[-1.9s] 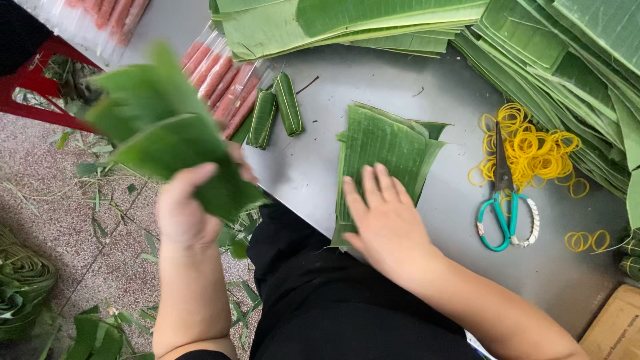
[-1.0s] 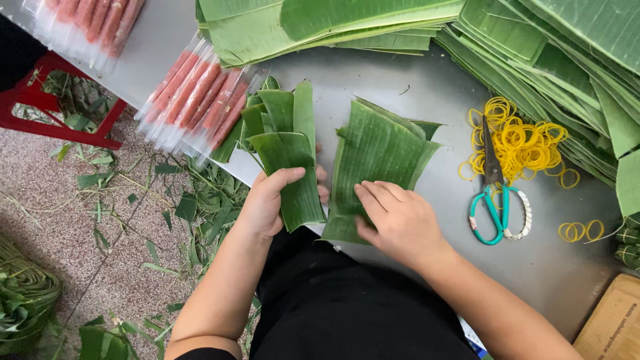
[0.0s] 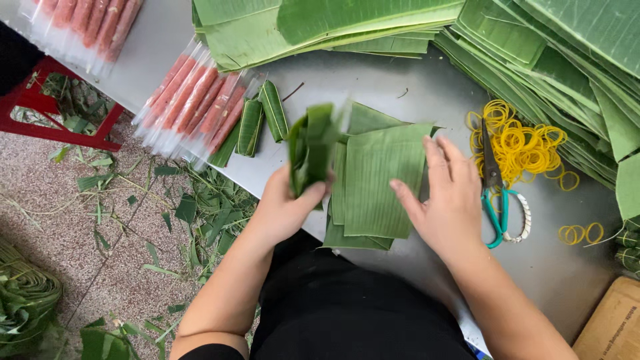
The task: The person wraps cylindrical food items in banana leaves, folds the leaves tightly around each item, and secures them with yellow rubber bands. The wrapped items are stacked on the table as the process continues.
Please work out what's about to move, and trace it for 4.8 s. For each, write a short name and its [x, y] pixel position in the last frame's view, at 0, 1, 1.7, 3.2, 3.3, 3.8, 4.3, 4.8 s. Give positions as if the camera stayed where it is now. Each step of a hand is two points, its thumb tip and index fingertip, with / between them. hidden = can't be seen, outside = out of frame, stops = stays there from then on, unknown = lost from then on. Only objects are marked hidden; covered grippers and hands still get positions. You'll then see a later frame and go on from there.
bunch of banana leaf scraps: [312, 148] [364, 245] [379, 174] [387, 177] [386, 172] [393, 170] [381, 163] [376, 194]
square banana leaf wrapper: [385, 180] [386, 173] [386, 173] [386, 173] [386, 173] [386, 173] [388, 181] [398, 165]
pink sausage in plastic sleeve: hidden hidden hidden [382, 193] [380, 190] [375, 176] [369, 162] [365, 192]
left hand: [330, 193]/[335, 167] [375, 246]/[380, 235] [228, 103]/[211, 98] [365, 215]/[375, 197] [373, 202]/[378, 186] [380, 187]/[381, 170] [370, 241]/[379, 226] [357, 228]/[367, 214]
right hand: [395, 192]/[427, 144] [362, 224]/[393, 226] [357, 218]/[352, 195] [393, 217]/[389, 193] [394, 200]/[391, 182] [396, 187]/[398, 169] [394, 184]/[395, 169] [392, 223]/[391, 198]

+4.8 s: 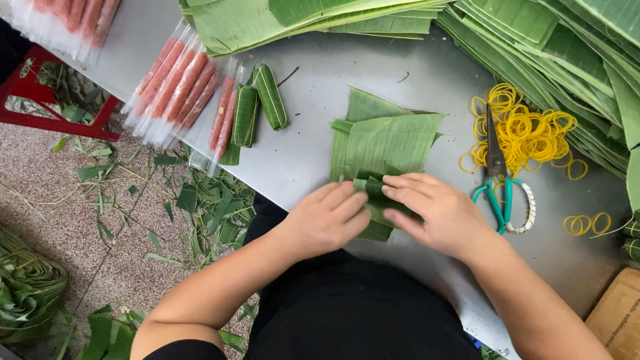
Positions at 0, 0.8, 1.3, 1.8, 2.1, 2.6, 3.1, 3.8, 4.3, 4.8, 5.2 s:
square banana leaf wrapper: [390, 160] [387, 152] [383, 146] [367, 162] [371, 181] [374, 215] [370, 233] [386, 233] [395, 237] [390, 244] [386, 226]
pink sausage in plastic sleeve: [362, 185] hidden hidden [358, 154] [373, 154] hidden hidden hidden hidden hidden hidden
left hand: [354, 222]/[364, 209] [380, 178]/[378, 165] [378, 160]/[382, 135] [375, 171]/[373, 138] [369, 196]/[368, 146] [358, 256]/[371, 159] [368, 239]/[387, 190] [369, 269]/[389, 189] [375, 268]/[396, 198] [373, 284]/[398, 197] [375, 265]/[392, 192]
right hand: [390, 217]/[389, 191] [390, 186]/[394, 163] [394, 162]/[393, 140] [391, 176]/[395, 133] [377, 218]/[376, 174] [385, 250]/[390, 186] [374, 243]/[369, 210] [410, 207]/[396, 185] [411, 214]/[399, 203] [416, 205]/[407, 201] [414, 200]/[406, 186]

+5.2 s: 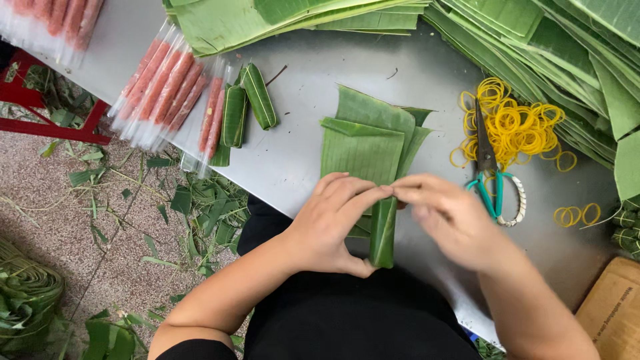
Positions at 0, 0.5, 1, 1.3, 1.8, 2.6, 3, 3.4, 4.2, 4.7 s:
square banana leaf wrapper: [383, 230] [366, 219] [366, 208] [349, 188] [306, 171] [364, 236] [301, 200] [242, 101] hidden hidden
yellow rubber band: hidden [401, 156] [376, 186] [349, 191] [352, 194] [388, 229] hidden hidden hidden hidden
large banana leaf: [595, 15] [595, 15] [595, 15] [595, 15] [595, 15] [595, 15] [595, 15] outside [370, 105] [371, 126]
left hand: [373, 265]/[389, 192] [364, 263]/[366, 174] [362, 239]/[360, 165] [350, 230]/[350, 152] [341, 197]/[296, 132] [369, 276]/[380, 186] [317, 228]/[305, 158] [253, 141]/[241, 102] [325, 163]/[337, 144] [301, 158]/[321, 154]
right hand: [411, 200]/[403, 185] [420, 163]/[419, 157] [394, 208]/[387, 208] [366, 240]/[373, 239] [438, 234]/[400, 233] [396, 206]/[375, 194] [433, 138]/[426, 132] [596, 22]/outside [419, 181]/[388, 197] [437, 208]/[432, 194]

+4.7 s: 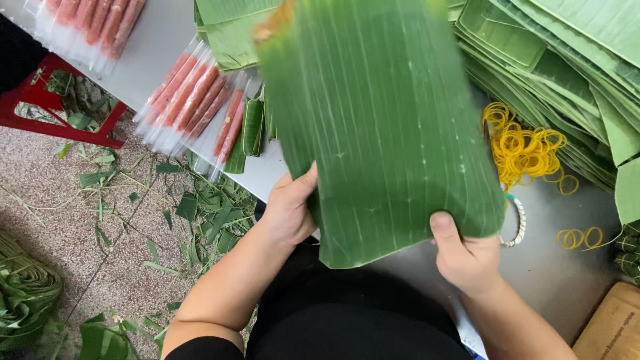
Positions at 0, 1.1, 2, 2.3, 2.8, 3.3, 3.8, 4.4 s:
large banana leaf: [380, 130] [463, 91] [573, 56] stops
yellow-edged banana leaf strip: hidden [268, 91] [266, 125] [255, 124] [271, 124] [236, 120] [293, 189] [352, 243]
left hand: [310, 163]/[328, 159] [286, 151]/[294, 156] [243, 175]/[222, 146] [242, 170]/[218, 151] [242, 169]/[222, 150] [228, 169]/[211, 158] [269, 210]/[285, 200] [368, 232]/[364, 226]
right hand: [440, 214]/[435, 200] [503, 163]/[510, 140] [319, 93]/[315, 84] [324, 93]/[319, 79] [323, 89]/[332, 82] [296, 174]/[296, 136] [314, 186]/[304, 149] [364, 224]/[376, 207]

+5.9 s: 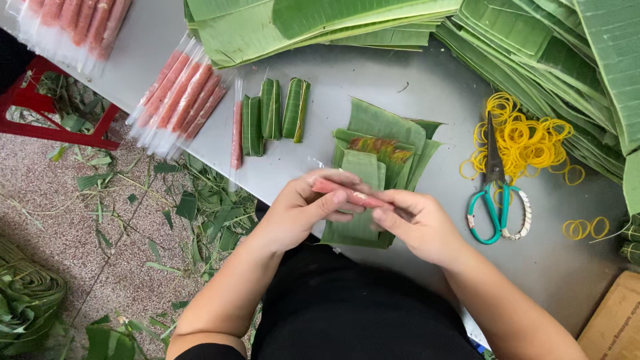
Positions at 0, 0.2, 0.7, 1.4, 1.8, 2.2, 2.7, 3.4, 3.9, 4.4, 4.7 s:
yellow-edged banana leaf strip: [372, 175] [372, 175] [368, 179] [368, 179] [372, 171] [371, 157] [365, 192] [372, 188] hidden hidden hidden
pink sausage in plastic sleeve: [352, 196] [362, 204] [363, 205] hidden hidden hidden hidden hidden hidden hidden hidden
square banana leaf wrapper: [375, 185] [375, 185] [375, 185] [375, 185] [375, 185] [375, 185] [381, 169] [378, 165] [369, 156] stops
left hand: [340, 196]/[355, 184] [340, 194]/[356, 200] [348, 208]/[339, 207] [350, 216]/[351, 199] [356, 196]/[363, 182] [366, 177]/[368, 166] [357, 226]/[365, 212] [361, 201]/[366, 185] [362, 182]/[363, 166] [362, 166]/[362, 131] [365, 163]/[364, 129]
right hand: [385, 210]/[367, 199] [394, 215]/[391, 227] [376, 215]/[385, 209] [373, 220]/[371, 198] [374, 201]/[373, 179] [381, 178]/[378, 153] [379, 212]/[375, 185] [376, 203]/[376, 182] [378, 187]/[378, 172] [381, 170]/[377, 141] [378, 164]/[381, 133]

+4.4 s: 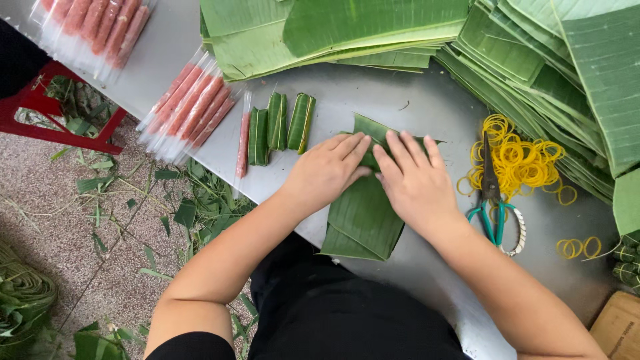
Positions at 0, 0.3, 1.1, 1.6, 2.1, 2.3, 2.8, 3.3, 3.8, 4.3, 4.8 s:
square banana leaf wrapper: [371, 158] [373, 155] [378, 218] [374, 205] [384, 214] [387, 218] [394, 225] [415, 230] [394, 213] [383, 212] [373, 230]
yellow rubber band: hidden hidden hidden hidden hidden hidden hidden hidden hidden [390, 210] [407, 204]
left hand: [364, 171]/[366, 138] [367, 168]/[367, 136] [376, 232]/[386, 196] [378, 252]/[379, 196] [371, 244]/[397, 226] [373, 235]/[389, 234] [372, 262]/[385, 190] [387, 263]/[402, 199] [386, 246]/[382, 187] [358, 251]/[385, 188] [360, 272]/[378, 199]
right hand: [382, 176]/[380, 147] [380, 170]/[384, 140] [375, 258]/[381, 206] [387, 234]/[375, 205] [374, 244]/[372, 231] [372, 240]/[374, 222] [402, 205]/[385, 199] [407, 207]/[396, 205] [449, 201]/[443, 191] [419, 214]/[418, 209] [425, 200]/[418, 206]

